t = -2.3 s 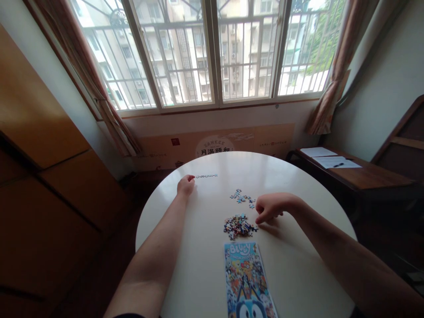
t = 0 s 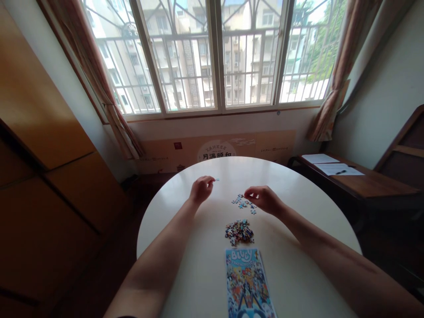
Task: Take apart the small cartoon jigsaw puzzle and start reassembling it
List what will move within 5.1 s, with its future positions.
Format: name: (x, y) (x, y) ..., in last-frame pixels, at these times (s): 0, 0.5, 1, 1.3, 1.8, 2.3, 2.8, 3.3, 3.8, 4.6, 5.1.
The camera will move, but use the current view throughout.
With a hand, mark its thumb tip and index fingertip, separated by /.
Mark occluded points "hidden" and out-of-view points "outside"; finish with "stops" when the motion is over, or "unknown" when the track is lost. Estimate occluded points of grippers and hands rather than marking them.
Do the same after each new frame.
small jigsaw piece: (245, 197) (242, 194) hidden hidden hidden (195, 192) (195, 194) (196, 192) (197, 192) (198, 189) (198, 187)
left hand: (210, 183)/(215, 182) (241, 194)/(242, 194) (205, 182)/(205, 185) (204, 187)/(201, 186) (201, 189)/(198, 186) (196, 186)/(193, 184) (197, 188)/(195, 187) (196, 188)/(194, 187) (198, 190)/(196, 189) (200, 186)/(198, 187) (198, 186)/(195, 187)
right hand: (246, 198)/(245, 199) (243, 194)/(243, 193) (254, 190)/(251, 189) (257, 189)/(253, 189) (256, 192)/(252, 192) (255, 192)/(252, 192) stops

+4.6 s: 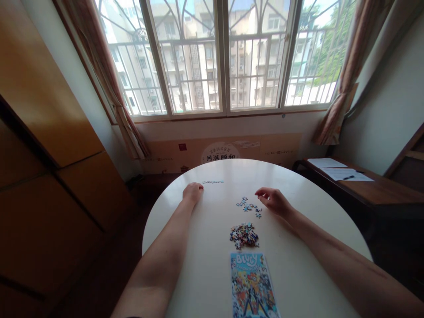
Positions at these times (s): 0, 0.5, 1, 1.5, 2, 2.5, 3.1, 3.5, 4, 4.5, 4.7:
right hand: (260, 196)/(256, 197) (259, 197)/(255, 198) (259, 198)/(255, 198) (259, 198)/(255, 198) (259, 198)/(255, 198) (259, 198)/(255, 198) (259, 199)/(255, 198) (259, 199)/(255, 199) (257, 200)/(253, 200) (255, 227)/(252, 226) (257, 226)/(252, 227)

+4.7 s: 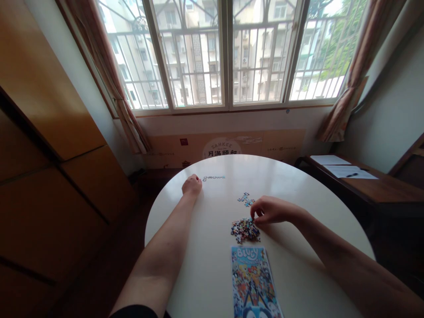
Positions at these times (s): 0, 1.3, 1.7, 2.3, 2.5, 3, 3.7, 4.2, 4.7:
small blue jigsaw piece: (253, 221) (239, 210) (239, 210) (237, 206) (219, 199) (210, 188) (210, 185) (210, 182) (209, 181)
small pale jigsaw piece: hidden (254, 220) (254, 218) (259, 204) (258, 205) hidden hidden hidden hidden
left hand: (199, 179)/(198, 181) (202, 178)/(203, 179) (224, 187)/(221, 189) (235, 207)/(227, 206) (219, 200)/(214, 199) (206, 181)/(204, 183) (205, 186)/(211, 184) (208, 184)/(209, 181) (210, 190)/(207, 186)
right hand: (258, 222)/(253, 222) (255, 223)/(250, 219) (259, 220)/(255, 218) (263, 204)/(256, 205) (263, 204)/(257, 205) (262, 197)/(258, 198) stops

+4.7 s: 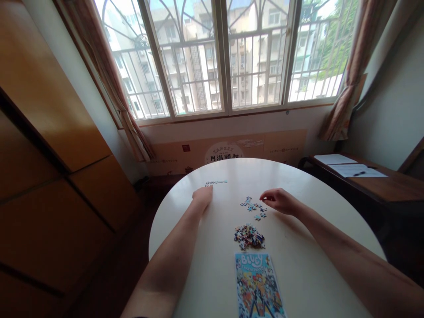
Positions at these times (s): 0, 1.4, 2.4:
left hand: (213, 195)/(210, 191) (208, 188)/(207, 185) (221, 191)/(224, 191)
right hand: (265, 201)/(261, 203) (264, 204)/(259, 205) (252, 213)/(250, 215)

